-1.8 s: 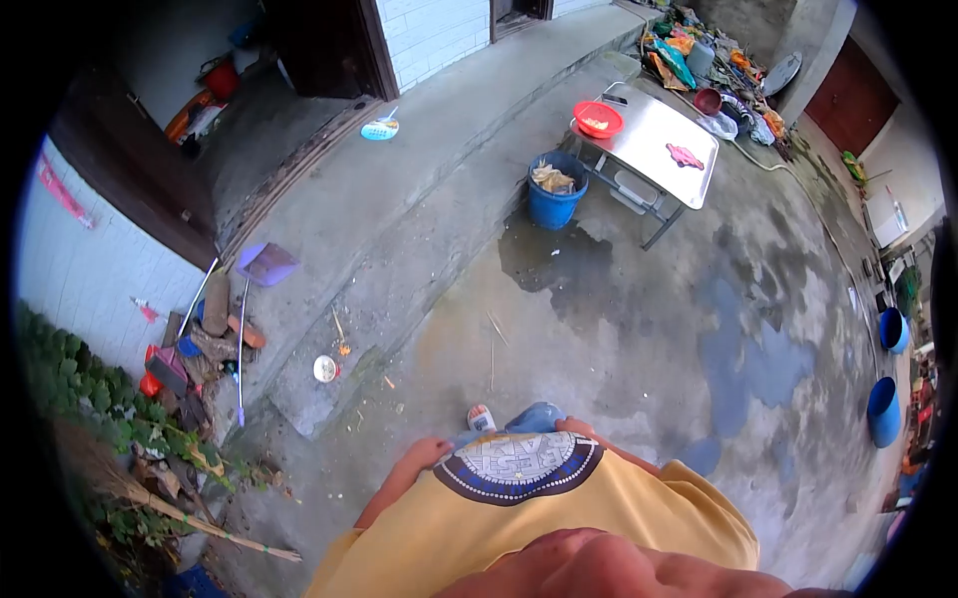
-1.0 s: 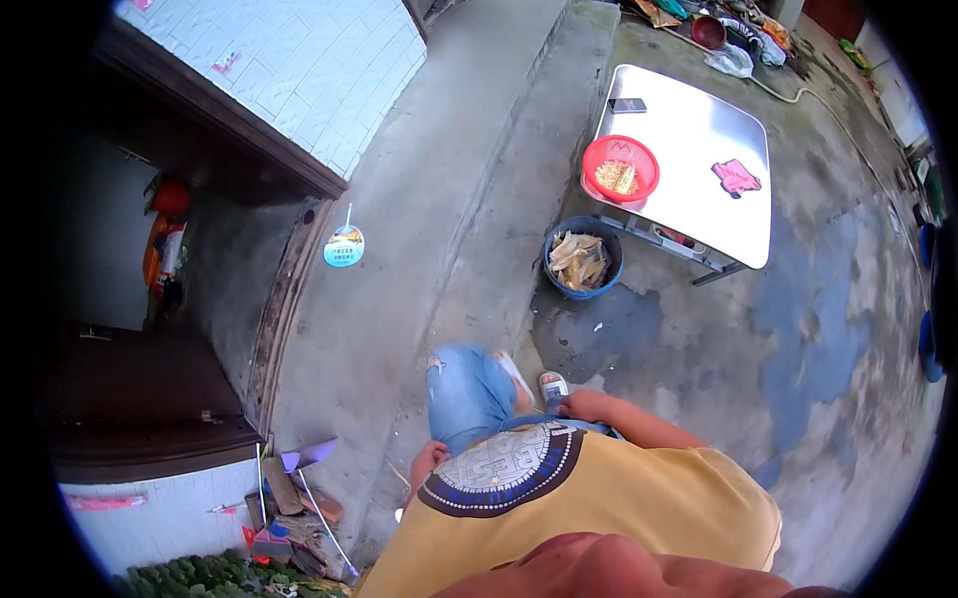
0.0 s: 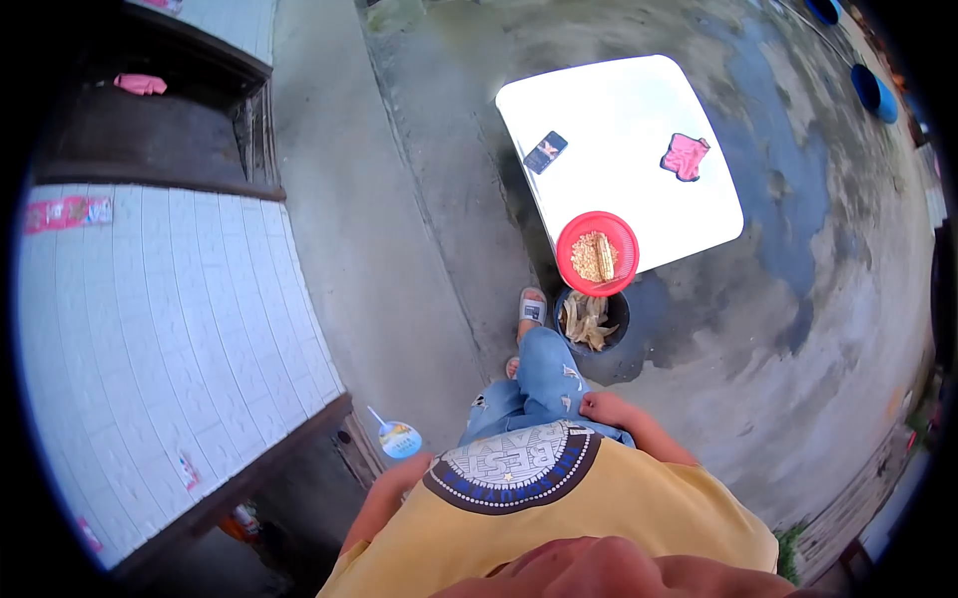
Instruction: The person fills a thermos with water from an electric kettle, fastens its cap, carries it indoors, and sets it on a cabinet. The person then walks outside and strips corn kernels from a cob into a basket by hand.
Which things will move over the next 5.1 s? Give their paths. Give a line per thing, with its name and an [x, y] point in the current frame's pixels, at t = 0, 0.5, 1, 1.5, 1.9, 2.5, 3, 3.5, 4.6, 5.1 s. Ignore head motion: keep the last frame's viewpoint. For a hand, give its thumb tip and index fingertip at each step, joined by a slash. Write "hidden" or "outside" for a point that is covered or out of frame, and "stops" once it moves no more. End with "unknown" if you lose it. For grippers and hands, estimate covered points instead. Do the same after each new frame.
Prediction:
left hand: [450, 476]/[454, 467] [437, 301]/[431, 304] [530, 145]/[534, 148] [559, 129]/[564, 125] [586, 189]/[592, 189] [591, 241]/[597, 242] [603, 250]/[613, 246] [602, 256]/[607, 257] stops
right hand: [580, 414]/[583, 414] [554, 366]/[555, 370] [529, 249]/[526, 252] [520, 262]/[519, 256] [520, 263]/[522, 260] [599, 281]/[603, 276] [605, 269]/[614, 263] stops

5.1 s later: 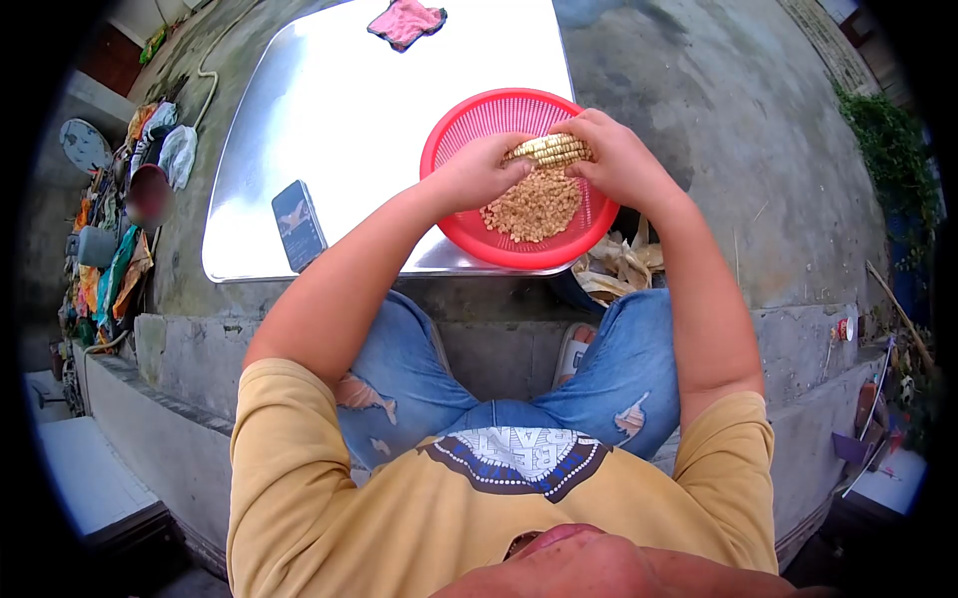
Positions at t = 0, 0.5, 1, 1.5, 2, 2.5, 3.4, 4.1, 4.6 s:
right hand: [576, 168]/[559, 130] [578, 160]/[558, 121] [572, 165]/[563, 123] [571, 164]/[560, 123] [574, 163]/[561, 120] [572, 147]/[561, 116] [567, 142]/[558, 116] stops

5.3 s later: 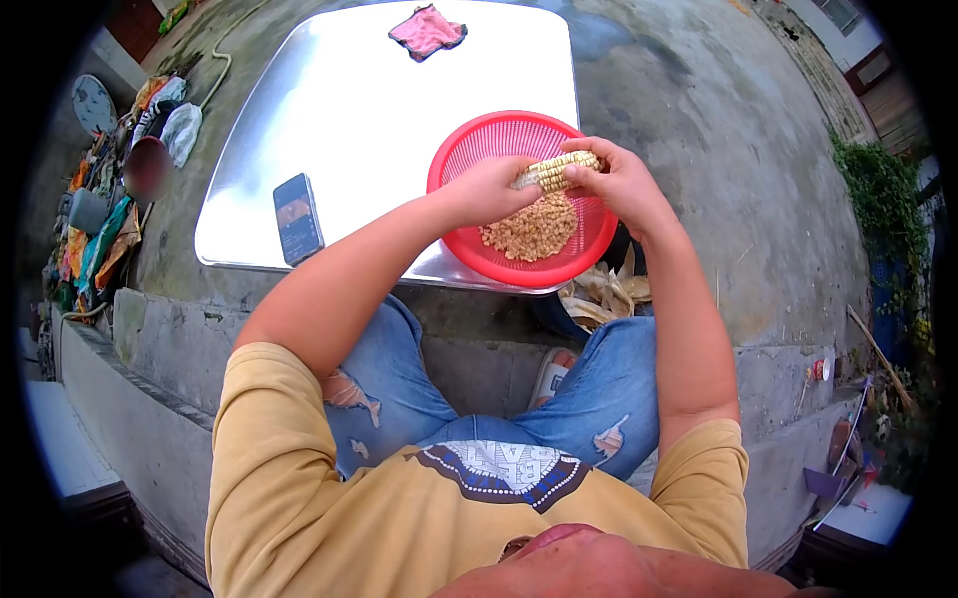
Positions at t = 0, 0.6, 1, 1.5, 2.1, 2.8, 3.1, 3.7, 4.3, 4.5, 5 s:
pale yellow corn cob: [552, 173] [554, 174] [553, 173] [553, 173] [552, 172] [557, 166] [563, 158] [563, 154] [558, 154] stops
left hand: [541, 193]/[541, 175] [542, 190]/[541, 176] [542, 183]/[541, 180] [544, 180]/[544, 181] [539, 176]/[544, 174] [544, 168]/[549, 174] [549, 169]/[556, 168] [561, 174]/[562, 161] [550, 174]/[553, 161] stops
right hand: [568, 168]/[562, 150] [568, 171]/[563, 151] [567, 172]/[564, 150] [566, 173]/[562, 149] [568, 176]/[563, 147] [572, 176]/[567, 144] [580, 165]/[576, 128] [585, 154]/[580, 123] [575, 150]/[570, 123] [574, 154]/[571, 126] [572, 145]/[584, 114]

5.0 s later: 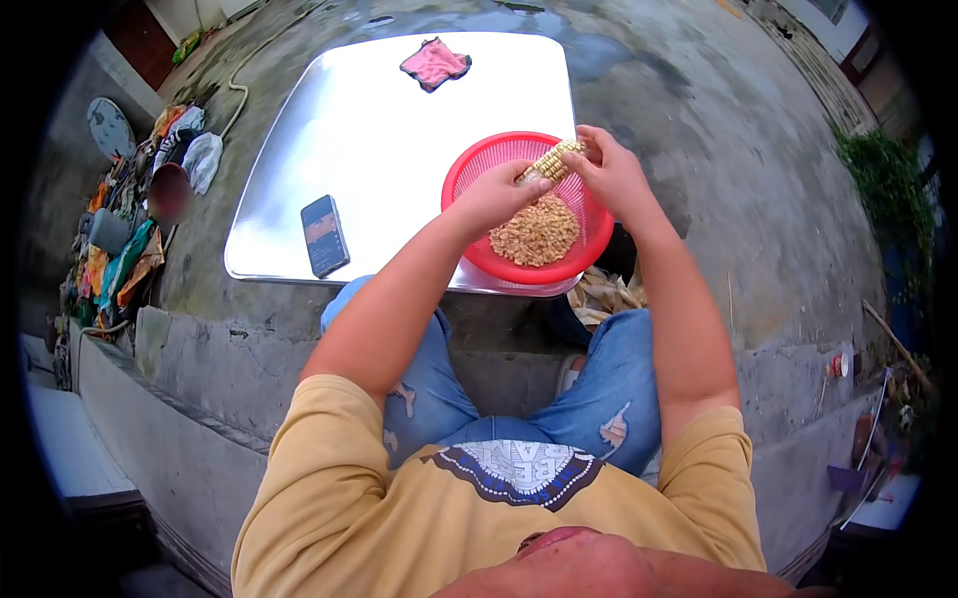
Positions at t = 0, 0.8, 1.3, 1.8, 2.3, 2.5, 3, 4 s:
right hand: [564, 156]/[574, 129] [576, 131]/[574, 122] [567, 138]/[562, 138] [565, 139]/[562, 138] stops

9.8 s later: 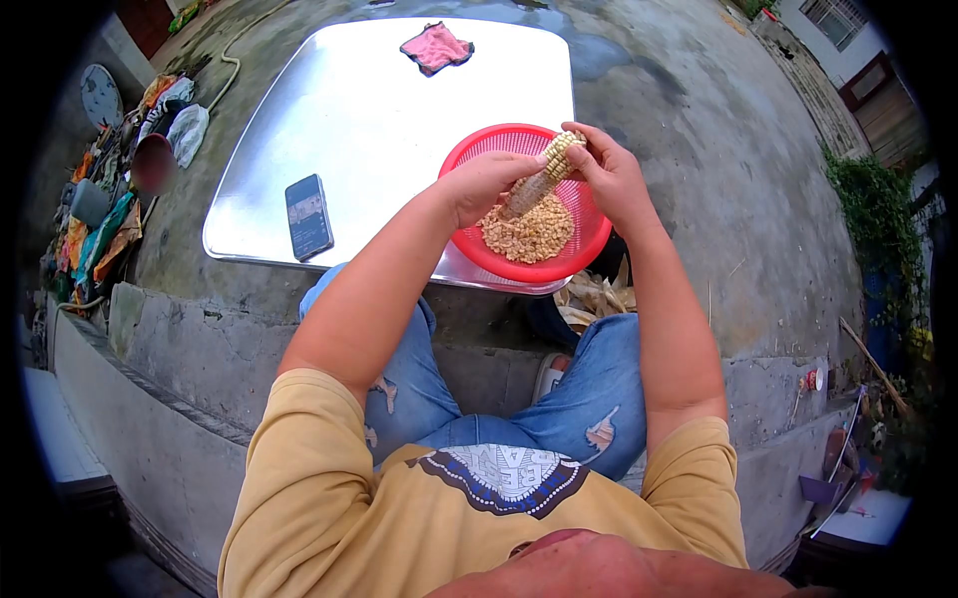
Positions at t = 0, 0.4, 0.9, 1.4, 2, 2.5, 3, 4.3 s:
left hand: [543, 164]/[552, 174] [543, 172]/[552, 177] [542, 166]/[549, 177] [549, 181]/[557, 180] [555, 188]/[557, 184] stops

